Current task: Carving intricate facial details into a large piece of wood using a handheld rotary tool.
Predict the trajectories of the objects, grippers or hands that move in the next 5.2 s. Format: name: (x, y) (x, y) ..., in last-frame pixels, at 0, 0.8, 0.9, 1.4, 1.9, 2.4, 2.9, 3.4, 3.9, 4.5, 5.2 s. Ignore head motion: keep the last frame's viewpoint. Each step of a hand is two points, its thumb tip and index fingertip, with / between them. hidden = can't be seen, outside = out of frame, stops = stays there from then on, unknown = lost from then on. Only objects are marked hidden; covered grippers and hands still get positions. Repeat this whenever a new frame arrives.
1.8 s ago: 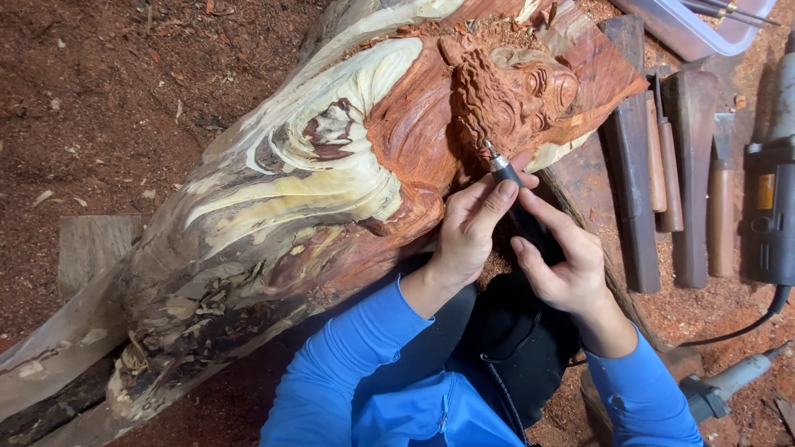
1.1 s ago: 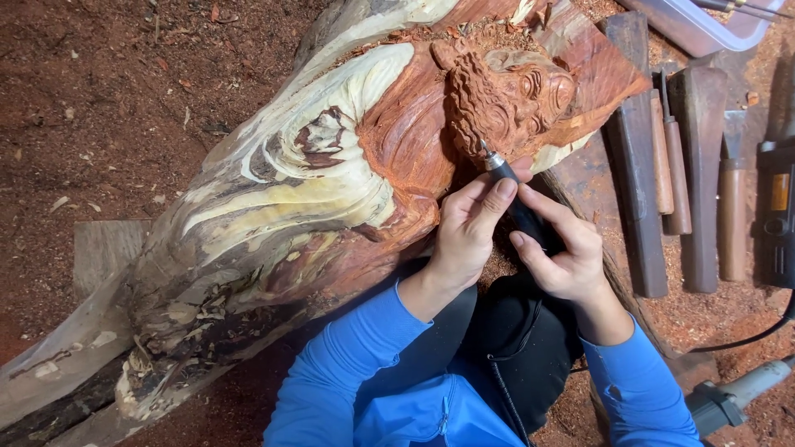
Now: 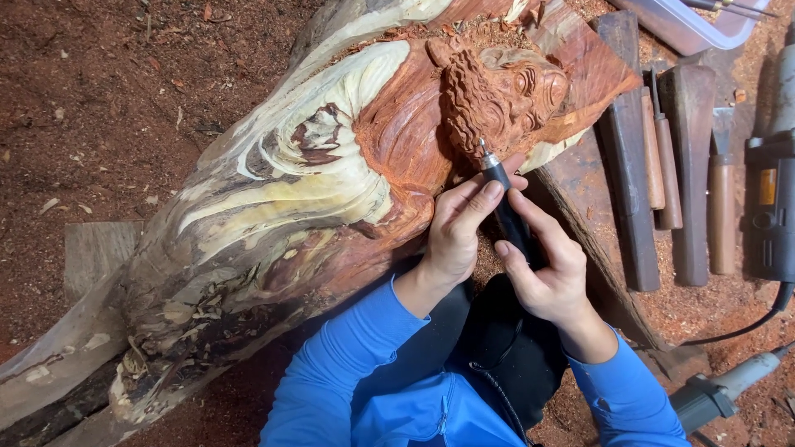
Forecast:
black corded rotary carving tool: (513, 221) (521, 222) (523, 221) (526, 225) (526, 244) (531, 268) (557, 272) (601, 249) (571, 239) (581, 183) (583, 184)
left hand: (498, 183)/(521, 172) (513, 190)/(529, 182) (511, 189)/(528, 181) (518, 189)/(535, 174) (536, 211)/(550, 211) (550, 231)/(562, 240) (555, 222)/(575, 231) (557, 208)/(579, 203) (528, 193)/(546, 183) (529, 162)/(533, 146) (532, 162)/(537, 150)
right hand: (502, 241)/(518, 193) (512, 240)/(529, 194) (516, 238)/(528, 193) (521, 242)/(532, 195) (604, 337)/(593, 324) unknown

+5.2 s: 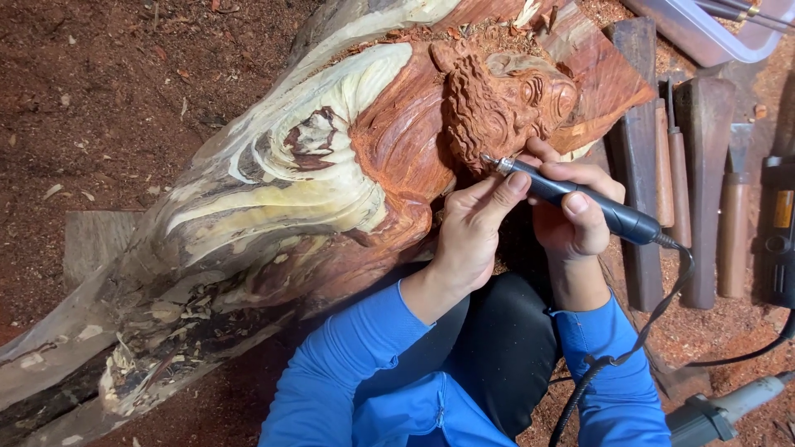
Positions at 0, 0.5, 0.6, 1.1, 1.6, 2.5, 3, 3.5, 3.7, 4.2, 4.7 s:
black corded rotary carving tool: (581, 202) (567, 240) (548, 238) (533, 238) (532, 237) (531, 246) (558, 246) (547, 233) (553, 230) (548, 249) (536, 240)
left hand: (528, 178)/(535, 165) (506, 197)/(524, 184) (494, 193)/(516, 180) (481, 186)/(505, 181) (478, 182)/(500, 185) (482, 183)/(504, 192) (508, 195)/(524, 200) (494, 183)/(512, 181) (503, 182)/(519, 175) (494, 195)/(511, 194) (485, 183)/(505, 181)
right hand: (569, 206)/(549, 176) (534, 243)/(530, 203) (514, 240)/(513, 198) (496, 237)/(498, 198) (495, 235)/(497, 196) (492, 239)/(497, 203) (527, 250)/(522, 203) (515, 231)/(511, 191) (523, 229)/(517, 186) (507, 235)/(512, 202) (495, 226)/(501, 194)

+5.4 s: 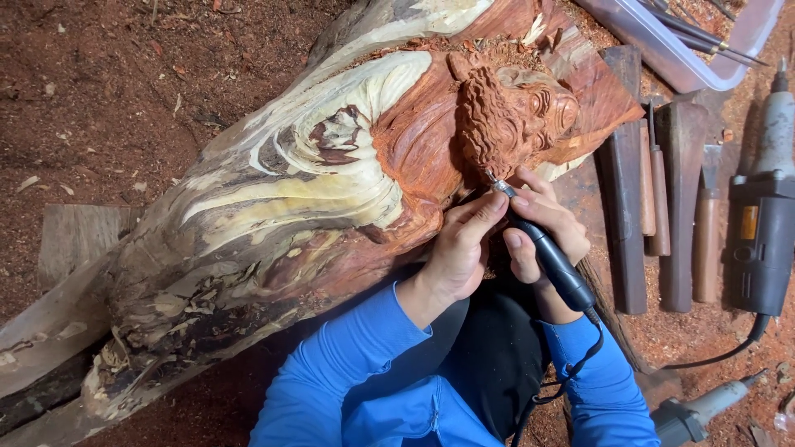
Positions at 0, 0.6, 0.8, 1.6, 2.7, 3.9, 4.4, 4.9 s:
black corded rotary carving tool: (547, 248) (569, 231) (570, 228) (550, 246) (532, 255) (586, 215) (596, 207) (589, 204)
left hand: (504, 192)/(518, 194) (515, 191)/(527, 185) (518, 190)/(530, 184) (508, 194)/(523, 194) (493, 200)/(510, 198) (539, 181)/(550, 176) (544, 177)/(555, 170) (538, 170)/(549, 164)
right hand: (510, 233)/(517, 203) (536, 219)/(531, 189) (539, 220)/(531, 187) (513, 231)/(519, 196) (496, 237)/(504, 205) (555, 204)/(543, 174) (559, 202)/(545, 168) (554, 194)/(543, 163)

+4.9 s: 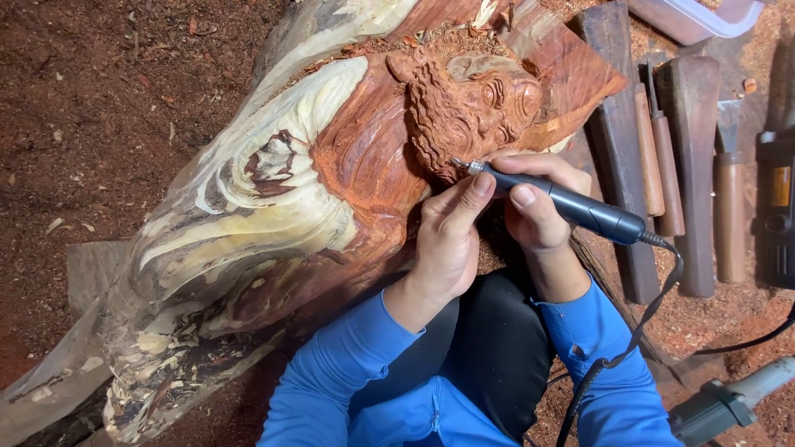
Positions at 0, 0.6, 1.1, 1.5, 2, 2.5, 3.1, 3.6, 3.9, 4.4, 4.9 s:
black corded rotary carving tool: (558, 200) (562, 203) (572, 211) (565, 202) (566, 207) (573, 206) (577, 209) (583, 217) (578, 204) (586, 199) (586, 192)
left hand: (492, 172)/(504, 163) (497, 177)/(507, 166) (505, 184)/(516, 175) (500, 172)/(511, 165) (500, 178)/(511, 170) (501, 177)/(514, 172) (500, 181)/(512, 176) (511, 181)/(521, 176) (508, 177)/(516, 170) stops
right hand: (522, 191)/(509, 157) (517, 193)/(506, 160) (528, 200)/(516, 171) (516, 192)/(512, 161) (515, 190)/(511, 165) (520, 182)/(518, 163) (518, 182)/(517, 164) (523, 184)/(520, 167) (518, 179)/(515, 161) (528, 176)/(524, 161) (517, 171)/(517, 148)

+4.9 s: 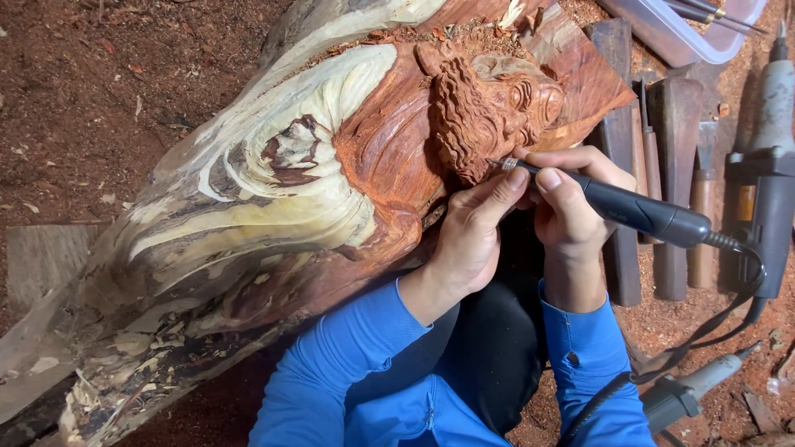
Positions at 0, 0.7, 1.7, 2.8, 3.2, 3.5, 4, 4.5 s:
black corded rotary carving tool: (604, 199) (610, 199) (590, 204) (590, 215) (572, 220) (573, 225) (575, 233) (572, 231)
left hand: (525, 177)/(534, 171) (525, 178)/(533, 172) (531, 181)/(539, 173) (533, 193)/(541, 189) (511, 193)/(524, 188) stops
right hand: (539, 175)/(537, 152) (538, 176)/(534, 153) (541, 187)/(528, 169) (547, 202)/(533, 173) (532, 201)/(518, 179) (526, 204)/(519, 180) stops

